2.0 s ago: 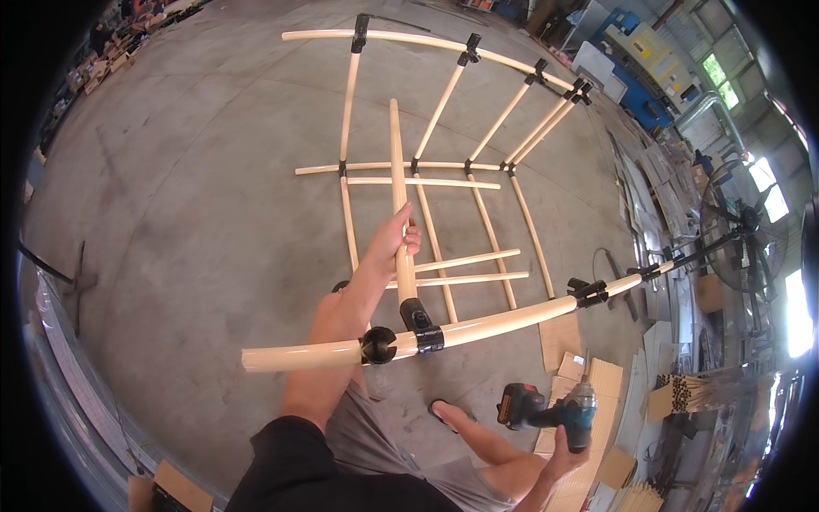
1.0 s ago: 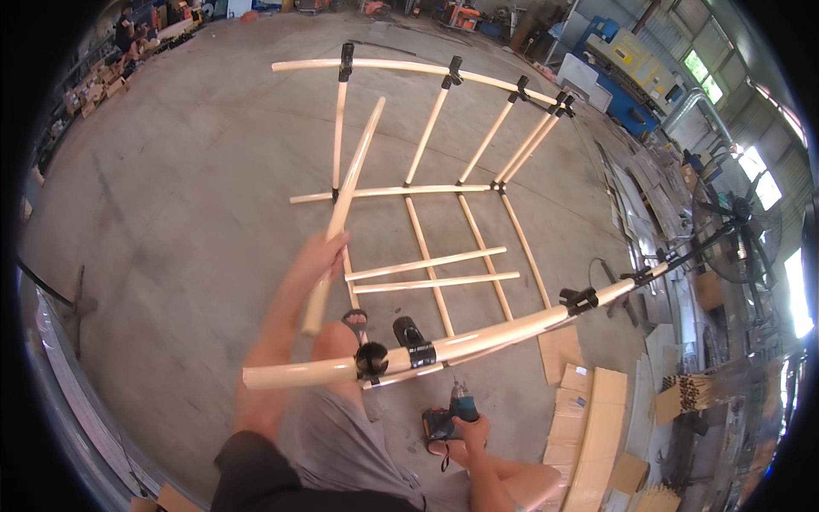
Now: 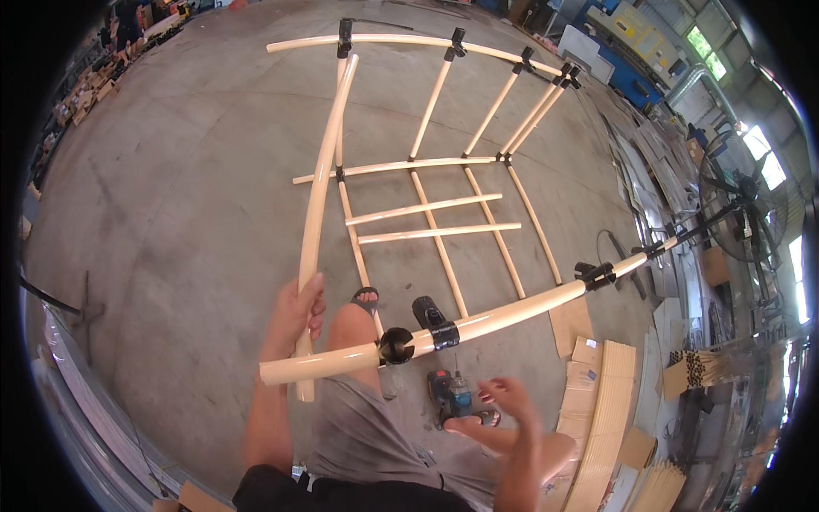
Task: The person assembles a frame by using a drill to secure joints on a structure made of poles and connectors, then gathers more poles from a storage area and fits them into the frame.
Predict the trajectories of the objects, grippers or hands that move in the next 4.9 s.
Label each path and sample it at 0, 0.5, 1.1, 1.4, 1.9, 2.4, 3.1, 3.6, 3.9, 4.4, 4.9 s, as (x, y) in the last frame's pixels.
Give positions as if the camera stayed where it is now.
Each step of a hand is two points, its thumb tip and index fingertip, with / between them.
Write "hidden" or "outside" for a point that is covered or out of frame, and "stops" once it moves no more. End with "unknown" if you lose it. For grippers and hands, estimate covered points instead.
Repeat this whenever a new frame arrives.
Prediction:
beige pole: (315, 211) (346, 244) (336, 260) (288, 249) (296, 253) (336, 224) (341, 195) (414, 185) (392, 199) stops
left hand: (323, 274)/(320, 293) (348, 288)/(345, 306) (336, 325)/(336, 343) (278, 312)/(284, 326) (301, 263)/(296, 291) (338, 218)/(340, 246) (334, 208)/(338, 233) (421, 177)/(416, 195) (403, 188)/(395, 205) (401, 182)/(399, 209) (404, 190)/(405, 220)
right hand: (480, 389)/(486, 392) (418, 328)/(447, 337) (434, 328)/(453, 330) (437, 324)/(457, 325) (427, 316)/(448, 324) (426, 316)/(445, 324) (420, 314)/(437, 321) (421, 327)/(438, 334) (422, 340)/(443, 344) (444, 366)/(463, 371) (447, 375)/(469, 379)

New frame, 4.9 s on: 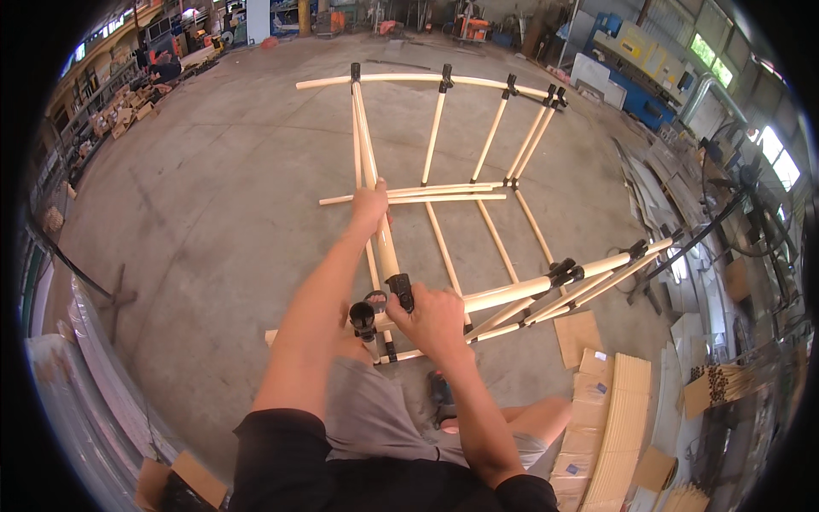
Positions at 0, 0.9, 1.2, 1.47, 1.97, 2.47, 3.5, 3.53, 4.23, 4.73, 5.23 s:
beige pole: (371, 179) (367, 180) (370, 178) (373, 183) (367, 163) stops
beige pole: (445, 198) (445, 198) (445, 198) (445, 198) (445, 198) (445, 198) (436, 198) (439, 201) (381, 232) (298, 306) (337, 426)
beige pole: (438, 191) (438, 191) (438, 191) (438, 191) (438, 191) (438, 191) (431, 194) (435, 198) (379, 226) (286, 285) (317, 417)
left hand: (382, 175)/(384, 199) (382, 178)/(382, 198) (386, 183)/(385, 203) (389, 192)/(388, 206) (402, 214)/(403, 230) (340, 230)/(342, 223) (373, 233)/(377, 221) (376, 236)/(380, 225) (315, 257)/(319, 252) (240, 311)/(238, 296) (316, 488)/(313, 484)
right hand: (396, 295)/(417, 305) (390, 294)/(411, 306) (394, 278)/(409, 298) (397, 276)/(413, 295) (419, 287)/(428, 295) (422, 302)/(446, 304) (439, 327)/(500, 356) (437, 329)/(498, 359) (438, 300)/(457, 302) (400, 263)/(409, 281) (395, 270)/(395, 278)

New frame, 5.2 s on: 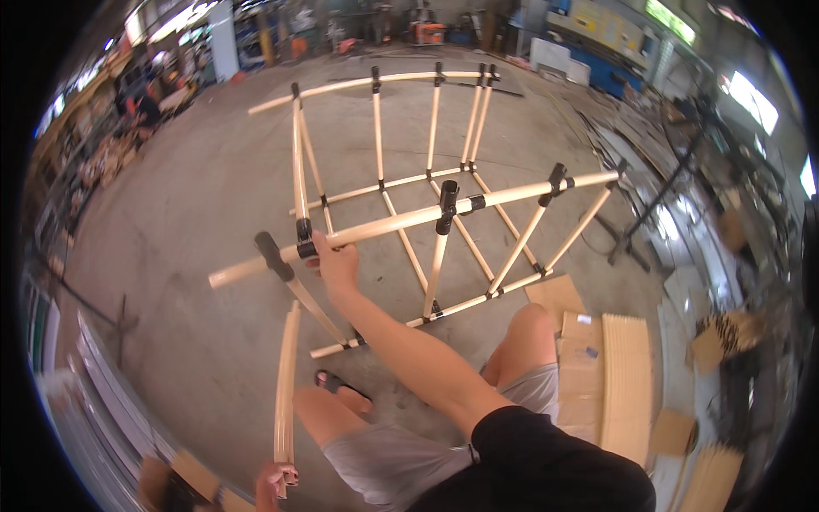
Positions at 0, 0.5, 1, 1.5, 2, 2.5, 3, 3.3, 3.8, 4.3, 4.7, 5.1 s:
beige pole: (289, 384) (375, 428) (443, 410) (605, 186) (561, 145) (554, 193) (561, 190) (563, 150) (466, 111) (465, 114) (447, 132) (437, 137)
beige pole: (282, 387) (372, 429) (430, 429) (656, 190) (574, 133) (549, 166) (565, 154) stops
beige pole: hidden (353, 441) (391, 453) (604, 211) (582, 145) (561, 188) (549, 190) stops
left hand: (295, 469)/(293, 467) (374, 460)/(378, 458) (486, 441)/(463, 434) (616, 243)/(590, 241) (543, 283)/(525, 273) (490, 334)/(472, 334) (479, 319)/(461, 317) (484, 317)/(471, 314) (453, 184)/(444, 207) (480, 205)/(461, 233) (476, 210)/(455, 227) (469, 206)/(456, 212)
right hand: (319, 231)/(324, 242) (332, 339)/(334, 326) (393, 473)/(371, 460) (528, 164)/(504, 171) (560, 144)/(553, 148) (543, 201)/(550, 204) (558, 187)/(566, 192) (556, 148)/(563, 154) (458, 111)/(464, 118) (456, 118)/(458, 124) (435, 137)/(438, 144) (425, 143)/(428, 150)

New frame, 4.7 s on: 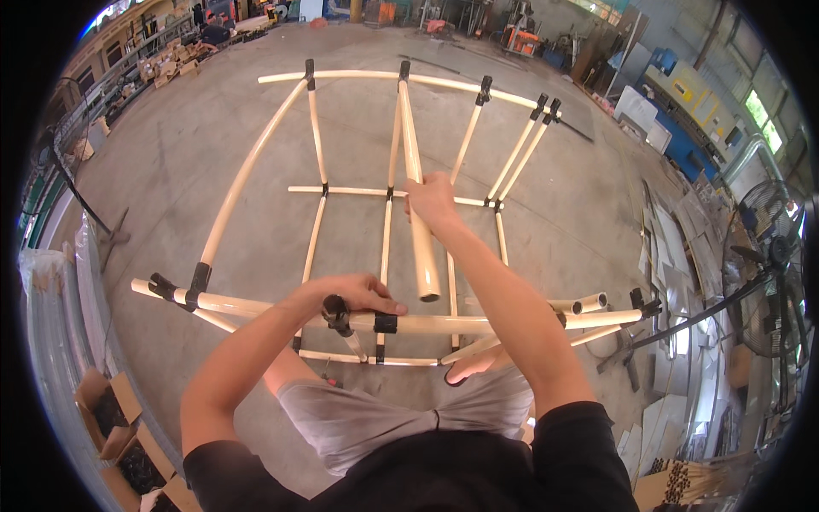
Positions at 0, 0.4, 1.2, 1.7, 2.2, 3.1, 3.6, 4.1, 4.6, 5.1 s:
beige pole: (416, 186) (401, 189) (399, 179) (391, 183) (389, 186) (393, 176) stops
beige pole: (569, 305) (569, 305) (569, 305) (569, 305) (569, 305) (561, 303) (619, 212) (648, 211) (652, 210) (656, 190)
left hand: (405, 310)/(384, 311) (393, 306)/(389, 296) (393, 310)/(394, 294) (394, 310)/(392, 293) (396, 304)/(387, 302) (393, 337)/(390, 304) (501, 302)/(491, 296) (556, 294)/(522, 304) (556, 287)/(520, 301) (555, 297)/(528, 318)
right hand: (407, 183)/(410, 194) (393, 188)/(396, 196) (386, 167)/(390, 175) (380, 172)/(384, 181) (380, 193)/(385, 199) (543, 315)/(557, 318) (579, 221)/(576, 228) (573, 209)/(566, 214) (573, 196)/(567, 204) (551, 161)/(547, 172)

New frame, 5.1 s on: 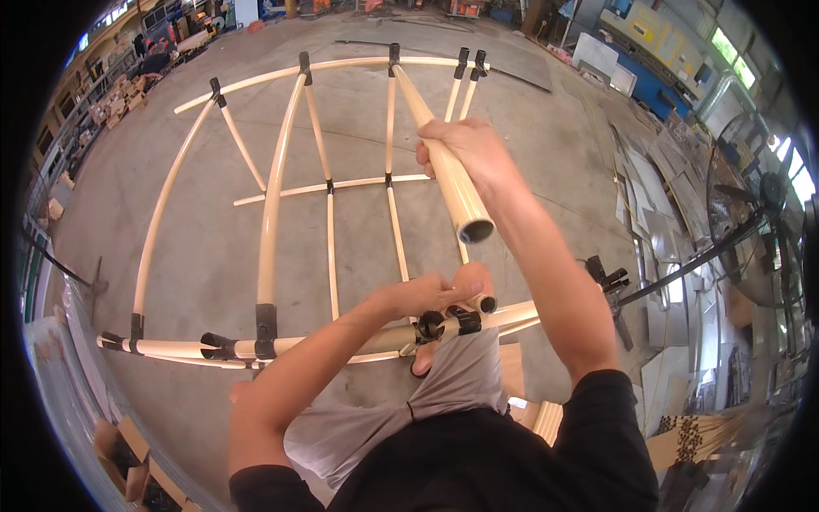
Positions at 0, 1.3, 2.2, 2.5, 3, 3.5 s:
beige pole: (435, 143) hidden (414, 171) (394, 167) (417, 179) (447, 185)
left hand: (480, 288)/(462, 310) (453, 259)/(433, 262) (390, 239)/(398, 235) (363, 239)/(375, 232) (438, 247)/(436, 268) (458, 307)/(446, 316)
right hand: (427, 126)/(428, 141) (462, 17)/(468, 27) (358, 178)/(379, 188) (348, 165)/(357, 172) (394, 177)/(402, 172) (419, 183)/(426, 187)

